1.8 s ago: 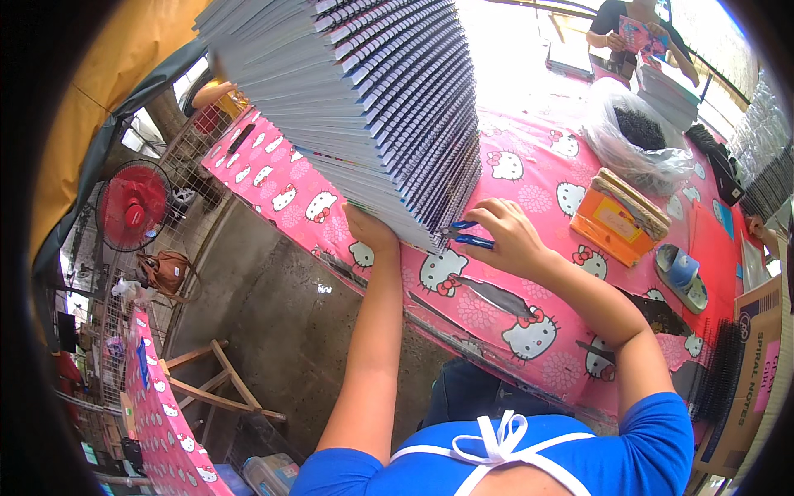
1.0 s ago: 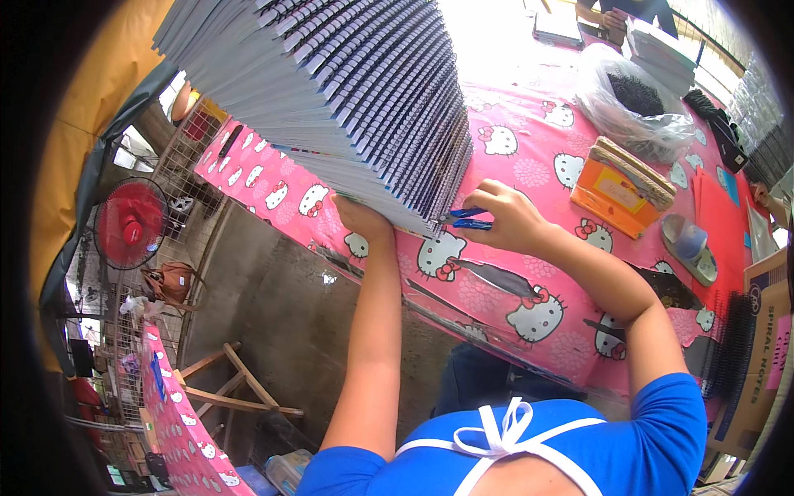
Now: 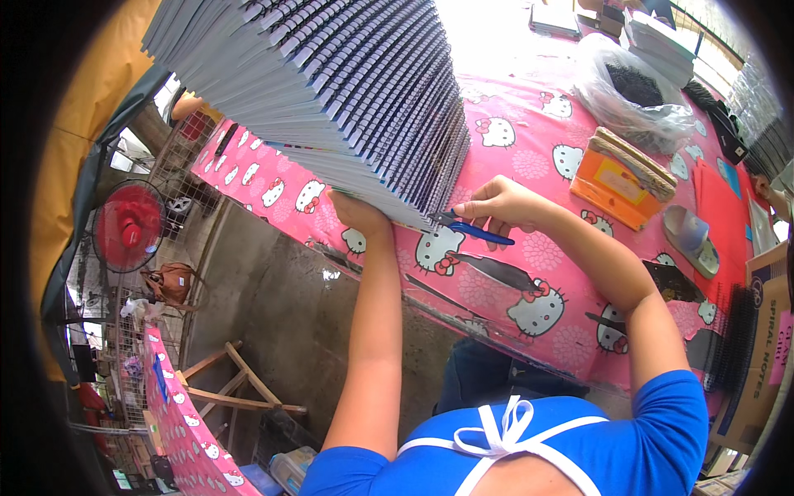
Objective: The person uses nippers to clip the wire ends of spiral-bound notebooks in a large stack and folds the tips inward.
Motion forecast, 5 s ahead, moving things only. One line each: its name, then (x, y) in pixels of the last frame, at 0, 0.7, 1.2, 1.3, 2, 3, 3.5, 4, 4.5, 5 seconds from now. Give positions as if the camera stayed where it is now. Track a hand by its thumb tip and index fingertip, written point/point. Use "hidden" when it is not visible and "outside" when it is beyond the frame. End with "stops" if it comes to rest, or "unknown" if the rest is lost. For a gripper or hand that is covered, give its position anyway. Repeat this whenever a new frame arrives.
blue-handled nippers: (469, 228) (466, 224) (460, 222) (465, 221) (461, 223) (467, 230) (460, 226) (471, 230) (459, 227) (522, 223)
left hand: (341, 185)/(345, 178) (331, 190)/(345, 176) (327, 193)/(344, 175) (333, 188)/(348, 177) (331, 188)/(351, 179) (325, 194)/(350, 176) (334, 188)/(344, 177) (332, 187)/(356, 179) (335, 185)/(352, 183) (329, 191)/(346, 180)
right hand: (457, 211)/(466, 224) (459, 220)/(475, 217) (465, 233)/(468, 204) (463, 227)/(473, 214) (469, 235)/(470, 211) (461, 228)/(477, 228) (470, 240)/(469, 215) (467, 225)/(484, 221) (466, 236)/(476, 220) (519, 239)/(537, 213)

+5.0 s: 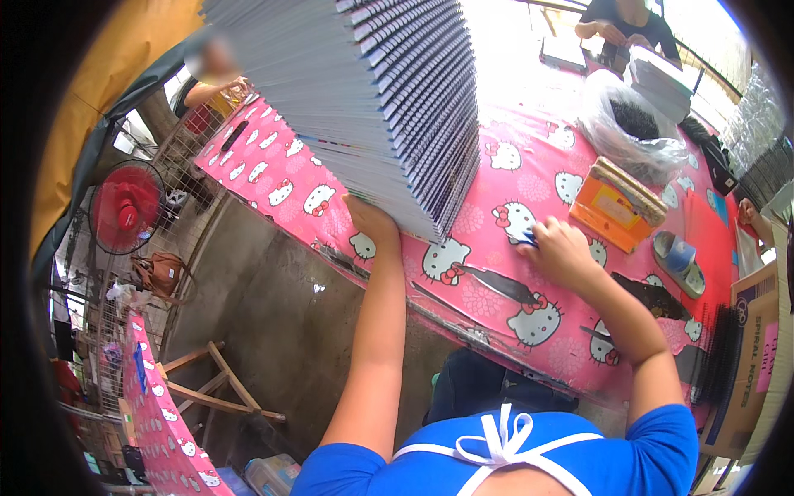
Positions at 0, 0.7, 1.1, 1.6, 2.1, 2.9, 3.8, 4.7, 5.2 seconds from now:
tall stack of spiral notebooks: (370, 102) (361, 80) (361, 79) (360, 77) (358, 82) (385, 72) (384, 77) (415, 78) (453, 68)
blue-handled nippers: (528, 238) (556, 245) stops
left hand: (344, 195)/(359, 187) (339, 197)/(360, 187) (335, 198)/(356, 185) (342, 201)/(353, 193) (363, 224)/(366, 210) (399, 222)/(394, 220) (398, 225)/(392, 225) (335, 178)/(345, 180) (386, 133)/(407, 135)
right hand: (520, 257)/(538, 234) (421, 251)/(467, 187) (419, 244)/(464, 187) (429, 244)/(468, 181) (460, 231)/(473, 167) (479, 210)/(489, 173) (479, 213)/(487, 180) (491, 203)/(512, 183) (498, 186)/(489, 199)

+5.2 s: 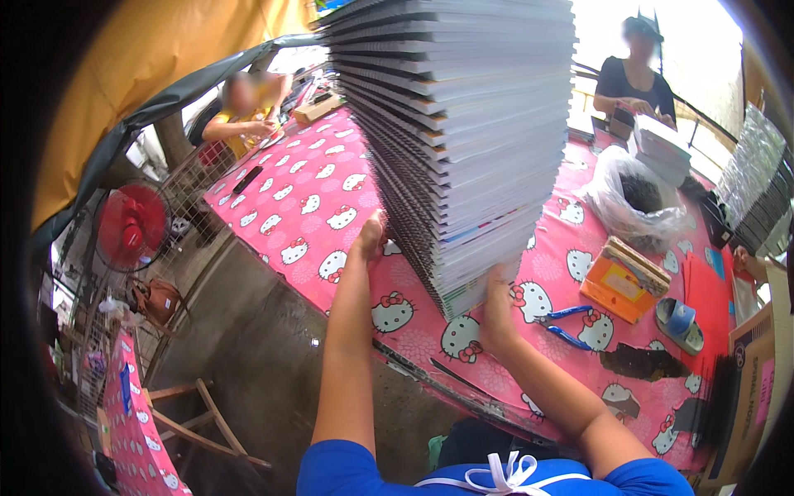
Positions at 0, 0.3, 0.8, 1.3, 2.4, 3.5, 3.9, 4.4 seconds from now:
tall stack of spiral notebooks: (453, 143) (427, 154) (397, 152) (395, 146) (444, 159) stops
blue-handled nippers: (562, 324) (562, 324) (562, 324) (562, 324) (567, 103) (535, 20) (519, 25) (527, 36)
left hand: (382, 207)/(403, 210) (352, 223)/(372, 220) (358, 298)/(376, 291) (396, 318)/(413, 310) (425, 1)/outside (416, 4)/outside (415, 9)/outside outside/(366, 11)
right hand: (497, 266)/(486, 276) (475, 258)/(480, 276) (475, 207)/(450, 224) (468, 199)/(459, 203) (546, 125)/(543, 110) (483, 41)/(537, 60) (471, 48)/(528, 65) (474, 58)/(531, 68)

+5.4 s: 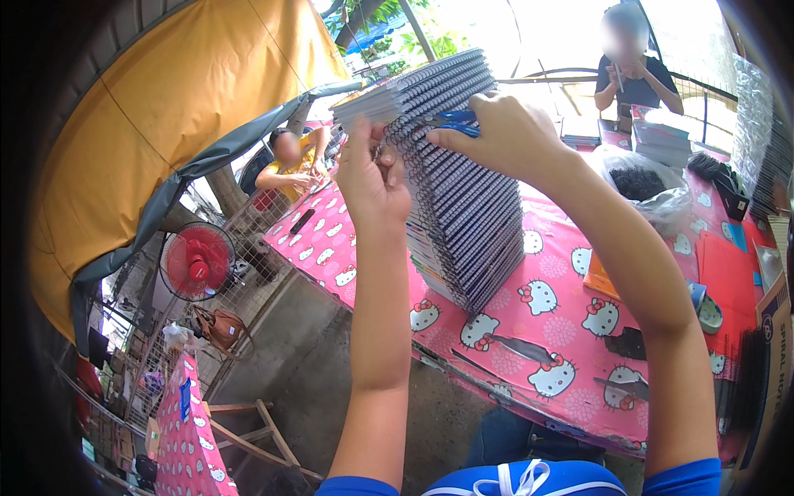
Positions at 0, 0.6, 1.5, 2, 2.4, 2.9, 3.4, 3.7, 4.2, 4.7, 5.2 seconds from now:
blue-handled nippers: (452, 122) (446, 121) (453, 136) (455, 135) (459, 143) (461, 144) (462, 154) (462, 155) (475, 167) (467, 172) (465, 177)
bunch of black wire clippings: (381, 154) (385, 157) (391, 162) (387, 165) (384, 170) (387, 173) (388, 176) (388, 178) (393, 189) (385, 186) (389, 192)
left hand: (360, 116)/(370, 123) (394, 120)/(389, 118) (377, 130)/(379, 132) (413, 137)/(403, 135) (401, 138)/(397, 140) (416, 152)/(401, 146) (393, 147)/(391, 148) (406, 154)/(399, 154) (382, 160)/(386, 162) (404, 161)/(402, 162) (412, 170)/(403, 169)
right hand: (432, 142)/(485, 128) (426, 143)/(484, 125) (435, 154)/(491, 147) (438, 156)/(491, 139) (440, 157)/(495, 153) (442, 163)/(494, 148) (444, 170)/(498, 165) (447, 172)/(496, 156) (455, 185)/(506, 177) (449, 189)/(502, 183) (448, 195)/(502, 190)

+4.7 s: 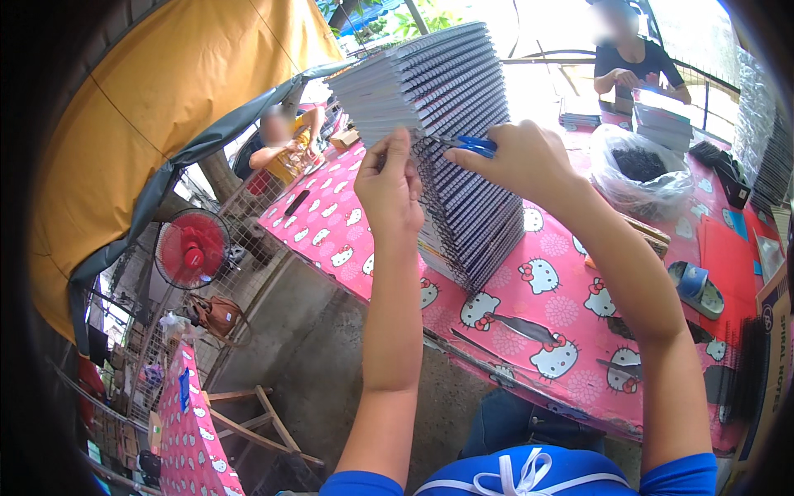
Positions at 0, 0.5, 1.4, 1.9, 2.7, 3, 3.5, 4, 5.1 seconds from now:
blue-handled nippers: (469, 144) (467, 149) (476, 160) (473, 163) (473, 173) (478, 185) (479, 191) (482, 199) (484, 210)
bunch of black wire clippings: (383, 159) (387, 165) (407, 175) (399, 175) (401, 185) (392, 192) (393, 201) (398, 208) (410, 216)
left hand: (403, 132)/(401, 134) (412, 142)/(402, 141) (398, 147)/(399, 150) (425, 160)/(414, 155) (423, 171)/(414, 166) (417, 174)/(406, 170) (417, 183)/(407, 180) (421, 190)/(409, 186) (434, 205)/(417, 196)
right hand: (451, 161)/(505, 157) (449, 167)/(506, 163) (457, 176)/(509, 173) (455, 180)/(508, 177) (459, 188)/(507, 176) (460, 202)/(507, 192) (461, 207)/(508, 199) (464, 215)/(510, 205) (468, 224)/(514, 217)

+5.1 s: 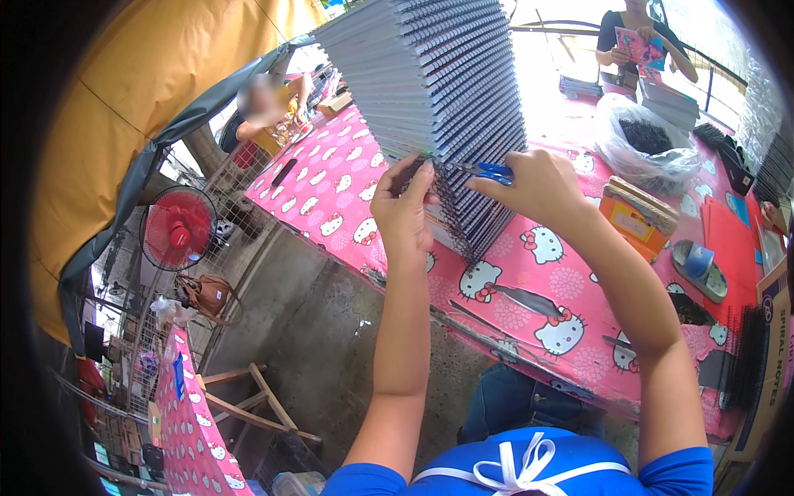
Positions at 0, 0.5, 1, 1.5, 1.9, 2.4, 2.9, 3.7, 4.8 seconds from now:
blue-handled nippers: (486, 172) (487, 178) (485, 192) (488, 186) (481, 191) (481, 198) (484, 200) (493, 209) (488, 225)
bunch of black wire clippings: (404, 179) (400, 186) (403, 194) (415, 196) (413, 197) (416, 203) (423, 204) (425, 215) (433, 226)
left hand: (431, 166)/(412, 156) (426, 168)/(411, 164) (430, 180)/(411, 172) (439, 187)/(416, 180) (434, 185)/(412, 178) (438, 193)/(416, 184) (445, 198)/(421, 187) (444, 207)/(425, 201) (451, 218)/(431, 212)
right hand: (470, 187)/(519, 181) (471, 193)/(517, 186) (470, 206)/(516, 198) (474, 204)/(515, 183) (469, 209)/(513, 199) (471, 215)/(512, 206) (473, 218)/(513, 205) (479, 221)/(519, 205) (478, 239)/(513, 225)

